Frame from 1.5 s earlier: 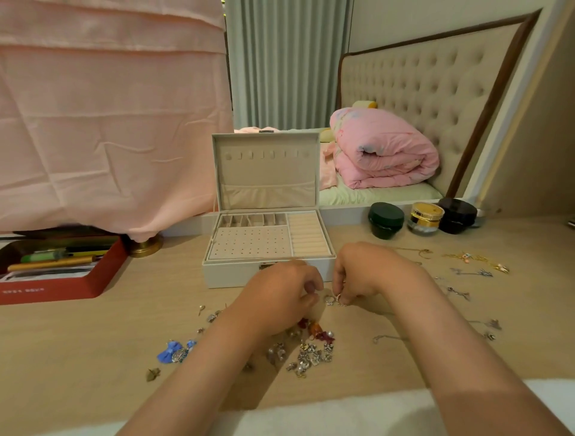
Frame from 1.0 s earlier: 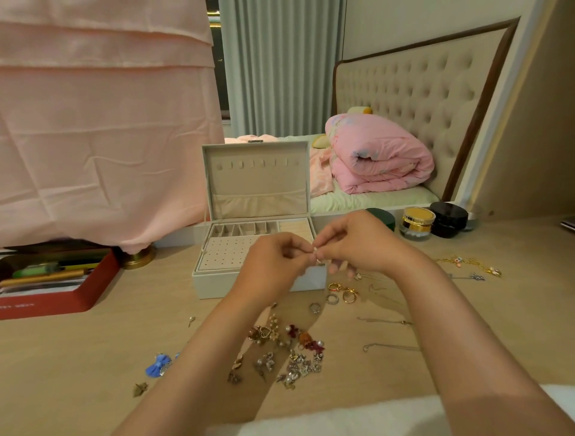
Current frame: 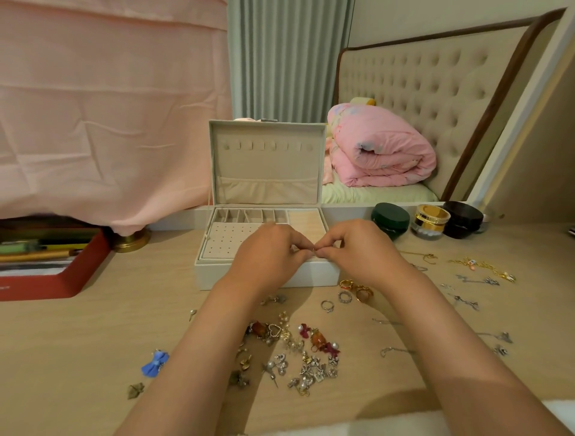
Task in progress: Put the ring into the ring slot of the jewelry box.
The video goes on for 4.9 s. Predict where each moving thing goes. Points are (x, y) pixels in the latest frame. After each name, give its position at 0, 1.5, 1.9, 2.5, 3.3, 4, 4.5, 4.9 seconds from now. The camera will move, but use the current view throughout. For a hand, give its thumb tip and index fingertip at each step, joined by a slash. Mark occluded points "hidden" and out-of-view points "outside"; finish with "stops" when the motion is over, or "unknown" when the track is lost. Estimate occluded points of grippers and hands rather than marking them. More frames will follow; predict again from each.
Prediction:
thin silver ring: (327, 306) (308, 245) stops
gold ring with red accent: (347, 285) (347, 285) (347, 285) (344, 284) (310, 221) (306, 237) (313, 240) (312, 241)
left hand: (311, 248)/(316, 247) (299, 242)/(303, 231) (308, 243)/(310, 233) (322, 245)/(322, 230) (319, 226)/(317, 218) (299, 234)/(303, 224) (307, 238)/(308, 231) (339, 247)/(341, 236)
right hand: (315, 249)/(312, 248) (313, 237)/(308, 238) (321, 242)/(310, 242) (344, 284)/(347, 279) (313, 222)/(312, 217) (308, 234)/(304, 230) (325, 235)/(312, 234) (362, 281)/(360, 279)

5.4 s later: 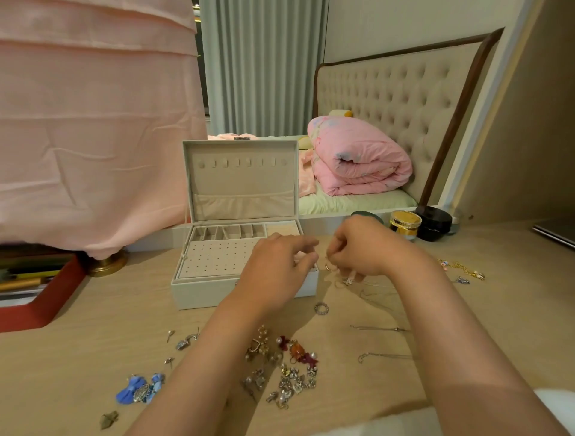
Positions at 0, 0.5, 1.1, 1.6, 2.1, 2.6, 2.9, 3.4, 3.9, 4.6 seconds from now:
large ornate gold ring: (331, 267) (278, 234) (284, 244) stops
beaded silver ring: (322, 308) (322, 308) (322, 308) (322, 308) (322, 308) (323, 304) (297, 236) (282, 232) (281, 238) (279, 239)
left hand: (316, 250)/(319, 239) (279, 237)/(279, 220) (276, 247)/(281, 232) (277, 248)/(283, 238) (289, 249)/(290, 229) (307, 260)/(313, 251) (301, 239)/(298, 236) (259, 233)/(264, 222) (276, 242)/(278, 227) (278, 243)/(273, 224)
right hand: (334, 257)/(331, 262) (284, 236)/(282, 230) (289, 243)/(285, 243) (300, 247)/(282, 245) (324, 255)/(320, 259) (321, 303)/(326, 297) (297, 237)/(297, 240) (285, 227)/(284, 227) (284, 227)/(279, 228) (288, 230)/(277, 228)

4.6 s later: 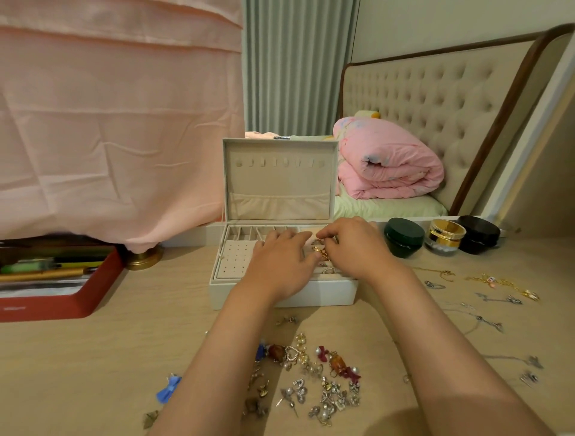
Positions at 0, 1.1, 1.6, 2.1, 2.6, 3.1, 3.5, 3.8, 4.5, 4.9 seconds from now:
beaded silver ring: (317, 244) hidden (306, 252) (306, 252) (306, 252) hidden hidden hidden hidden hidden
blue bow earring: (169, 389) (169, 389) (174, 397) (177, 389) (208, 293) (294, 216) (290, 230) (292, 235) hidden hidden
left hand: (317, 247)/(310, 228) (196, 304)/(199, 270) (169, 373)/(176, 359) (178, 366)/(177, 365) (200, 273)/(200, 271) (248, 224)/(256, 224) (269, 225)/(277, 218) (273, 230)/(284, 225) (235, 230)/(244, 236) (237, 231)/(248, 237)
right hand: (326, 235)/(314, 231) (287, 283)/(273, 263) (182, 381)/(175, 375) (181, 386)/(182, 355) (212, 298)/(212, 295) (297, 219)/(297, 216) (291, 226)/(294, 234) (295, 226)/(296, 230) (249, 232)/(269, 228) (261, 232)/(269, 228)

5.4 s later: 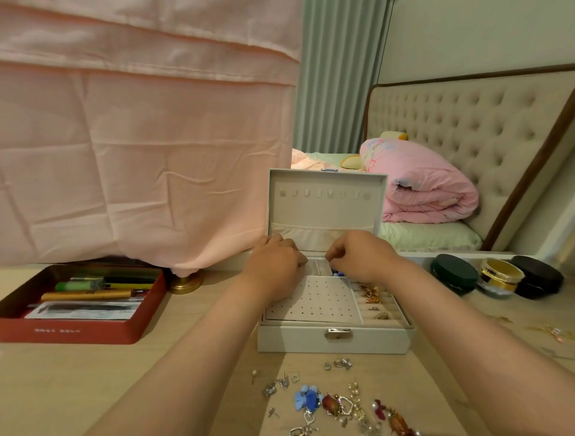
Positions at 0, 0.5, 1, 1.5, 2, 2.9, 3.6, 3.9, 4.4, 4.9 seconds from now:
blue bow earring: (307, 398) (307, 398) (307, 398) (307, 398) (307, 398) (307, 398) (307, 398) (307, 398) (308, 410) (296, 389)
left hand: (306, 260)/(307, 259) (287, 251)/(298, 244) (297, 269)/(296, 272) (293, 265)/(294, 265) (292, 268)/(295, 270) (307, 257)/(310, 249) (325, 295)/(329, 284) (300, 370)/(309, 369) (306, 394)/(311, 386) (294, 382)/(295, 387)
right hand: (334, 260)/(325, 262) (331, 255)/(320, 248) (329, 267)/(299, 268) (304, 262)/(294, 268) (307, 265)/(290, 271) (347, 260)/(327, 257) (356, 278)/(335, 280) (318, 396)/(311, 390) (316, 394)/(304, 388) (296, 372)/(296, 373)

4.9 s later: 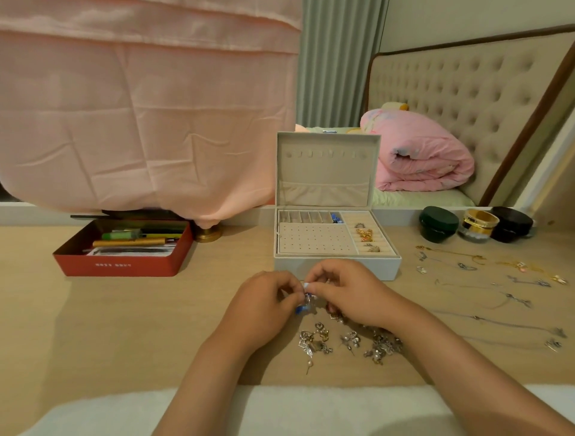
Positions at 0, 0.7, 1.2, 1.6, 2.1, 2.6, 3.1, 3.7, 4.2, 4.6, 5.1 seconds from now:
blue bow earring: (305, 299) (311, 277) (359, 202) (341, 210) (337, 220) stops
amber bead earring with dark red bow: (329, 308) (329, 308) (329, 308) (329, 308) (329, 308) (329, 308) (329, 308) (329, 308) (324, 301) (327, 265) (321, 253)
gold heart earring: (341, 312) (341, 312) (341, 312) (341, 312) (341, 312) (341, 312) (341, 312) (341, 312) (342, 305) (343, 300) (345, 293)
left hand: (304, 292)/(304, 295) (307, 268)/(309, 271) (346, 193)/(344, 203) (336, 215)/(337, 210) (330, 212)/(335, 211) (333, 215)/(338, 209) (334, 212)/(335, 202) (332, 289)/(337, 282) (322, 299)/(323, 299) (319, 263)/(323, 260) (314, 244)/(327, 247)
right hand: (304, 284)/(304, 285) (315, 275)/(312, 260) (365, 201)/(361, 192) (347, 204)/(341, 203) (333, 213)/(340, 213) (340, 216)/(338, 219) (349, 202)/(340, 203) (345, 280)/(338, 277) (324, 308)/(318, 297) (328, 274)/(326, 261) (338, 279)/(326, 268)

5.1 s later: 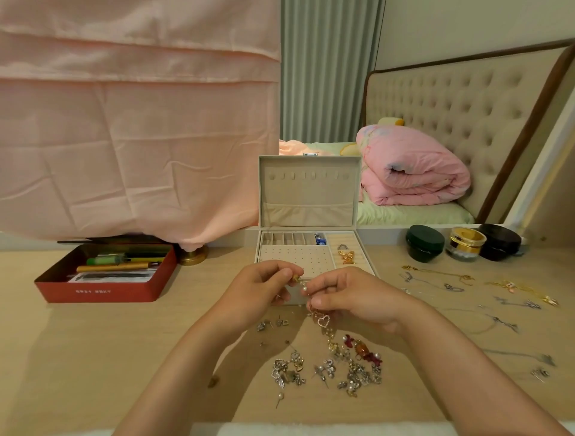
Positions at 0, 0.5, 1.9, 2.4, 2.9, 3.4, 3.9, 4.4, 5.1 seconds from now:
amber bead earring with dark red bow: (295, 280) (282, 320) (294, 298) (311, 230) (308, 236) stops
gold heart earring: (322, 319) (315, 331) (312, 341) (312, 341) (312, 341) (312, 341) (312, 341) (312, 341) hidden
left hand: (288, 270)/(301, 273) (272, 316)/(291, 320) (298, 286)/(292, 293) (308, 230)/(310, 228) (298, 231)/(306, 227) (301, 239)/(306, 232) (303, 239)/(308, 229) (315, 251)/(319, 250) (347, 338)/(352, 330)
right hand: (312, 306)/(301, 294) (308, 328)/(295, 302) (290, 304)/(289, 294) (312, 223)/(311, 222) (307, 234)/(305, 235) (314, 230)/(313, 239) (309, 228)/(303, 224) (328, 258)/(323, 256) (361, 343)/(354, 336)

